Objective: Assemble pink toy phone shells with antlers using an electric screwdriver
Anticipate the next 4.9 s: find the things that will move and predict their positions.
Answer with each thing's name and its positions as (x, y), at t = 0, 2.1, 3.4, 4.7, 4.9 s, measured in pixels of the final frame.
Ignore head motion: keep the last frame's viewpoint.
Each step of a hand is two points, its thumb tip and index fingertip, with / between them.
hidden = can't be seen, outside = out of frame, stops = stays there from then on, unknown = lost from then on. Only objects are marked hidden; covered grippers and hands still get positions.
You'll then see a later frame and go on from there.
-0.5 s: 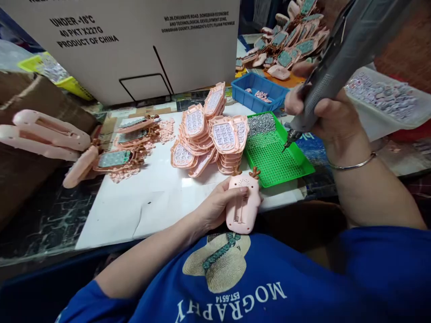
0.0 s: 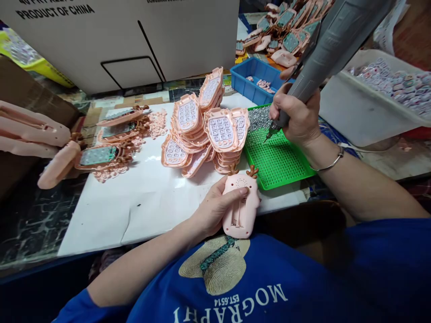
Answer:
gray electric screwdriver: (320, 61) (332, 59) (372, 30) (236, 90) (257, 81)
pink toy phone shell with antlers: (240, 205) (239, 205) (241, 206) (246, 213) (244, 215)
left hand: (251, 189)/(246, 182) (252, 193)/(244, 179) (250, 192)/(244, 181) (260, 201)/(245, 185) (261, 201)/(246, 186)
right hand: (274, 96)/(284, 80) (277, 90)/(295, 71) (292, 75)/(300, 85) (216, 174)/(239, 164) unknown

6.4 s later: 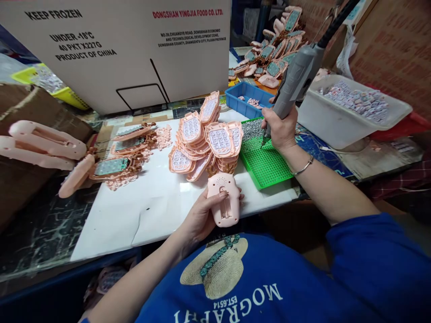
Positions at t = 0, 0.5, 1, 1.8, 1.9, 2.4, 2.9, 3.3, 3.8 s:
gray electric screwdriver: (292, 86) (315, 63) (285, 122) (262, 143) (266, 129) (343, 56) (275, 81) (271, 88) (272, 90)
pink toy phone shell with antlers: (224, 199) (215, 204) (193, 185) (200, 191) (203, 192) (185, 185) (194, 181) stops
left hand: (229, 193)/(231, 182) (217, 199)/(221, 184) (197, 180)/(195, 164) (200, 183)/(205, 172) (206, 186)/(211, 173) (196, 183)/(196, 170) (196, 176)/(201, 165) stops
right hand: (262, 105)/(270, 103) (270, 96)/(279, 97) (203, 180)/(209, 135) (210, 184)/(224, 168) (210, 181)/(220, 166) (265, 107)/(276, 89) (246, 105)/(253, 101) (242, 109)/(249, 105) (243, 110)/(249, 106)

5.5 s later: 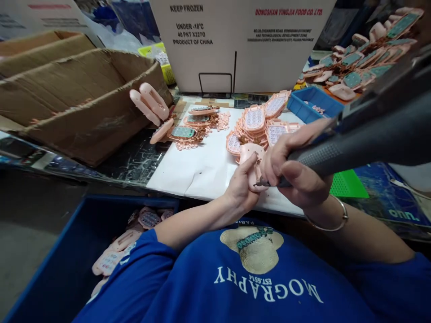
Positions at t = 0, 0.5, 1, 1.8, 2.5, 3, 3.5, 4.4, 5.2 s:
gray electric screwdriver: (360, 136) (366, 163) (363, 66) stops
pink toy phone shell with antlers: (253, 166) (252, 167) (236, 182) (208, 184) (209, 182) (158, 196) hidden hidden hidden
pink toy phone shell with antlers: (162, 131) (162, 131) (162, 131) (162, 131) (162, 131) (162, 131) (162, 131) (247, 157) (261, 103)
left hand: (259, 155)/(265, 157) (266, 165)/(262, 161) (232, 192)/(237, 180) (196, 173)/(214, 174) (201, 195)/(199, 178) (153, 196)/(161, 182) (149, 154)/(143, 141) (236, 179)/(240, 158) (217, 114)/(219, 115)
right hand: (286, 168)/(271, 153) (376, 175)/(352, 135) (286, 195)/(288, 183) (223, 188)/(214, 169) (215, 187)/(215, 187) (224, 193)/(221, 187) (224, 197)/(218, 195) (245, 165)/(257, 133) (251, 111)/(265, 99)

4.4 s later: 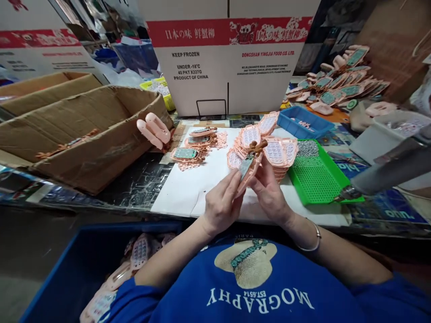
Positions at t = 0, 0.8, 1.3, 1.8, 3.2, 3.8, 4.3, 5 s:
pink toy phone shell with antlers: (249, 170) (255, 121) hidden hidden (253, 186) (258, 199) (247, 191) (248, 185)
pink front shell with white keypad: (251, 136) (251, 136) hidden hidden (256, 190) hidden hidden hidden
left hand: (241, 193)/(244, 173) (216, 133)/(218, 134) (217, 133)/(219, 135) (217, 134)/(218, 136) (254, 190)/(256, 172) (252, 196)/(254, 179) (248, 196)/(247, 181) (243, 180)/(236, 166)
right hand: (249, 178)/(256, 148) (247, 129)/(257, 117) unknown

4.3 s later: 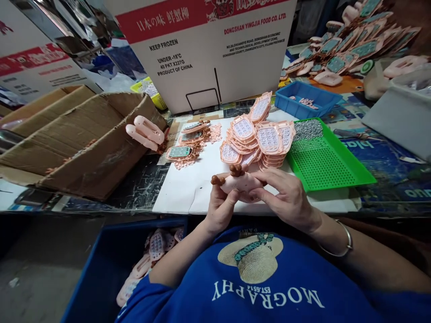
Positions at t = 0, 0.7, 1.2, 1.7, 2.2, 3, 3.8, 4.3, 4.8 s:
gray electric screwdriver: (423, 168) (423, 168) (423, 168) (404, 98) (392, 57) (363, 78) (427, 99) (416, 106) (414, 105)
pink toy phone shell with antlers: (241, 185) (241, 179) (242, 178) (263, 201) (287, 201) stops
left hand: (237, 191)/(235, 175) (228, 175)/(225, 161) (239, 177)/(235, 163) (266, 178)/(269, 179) (300, 186)/(292, 182) stops
right hand: (250, 188)/(250, 180) (252, 191)/(250, 179) (255, 200)/(252, 178) unknown

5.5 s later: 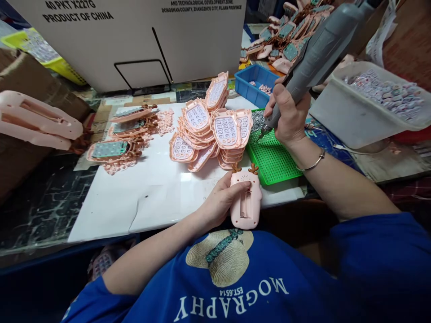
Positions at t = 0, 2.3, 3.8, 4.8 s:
gray electric screwdriver: (311, 63) hidden (350, 99) hidden
pink toy phone shell with antlers: (246, 198) (245, 199) (231, 191) (235, 188)
left hand: (254, 182)/(248, 176) (250, 186)/(246, 179) (235, 193)/(238, 179) (243, 190)/(242, 175)

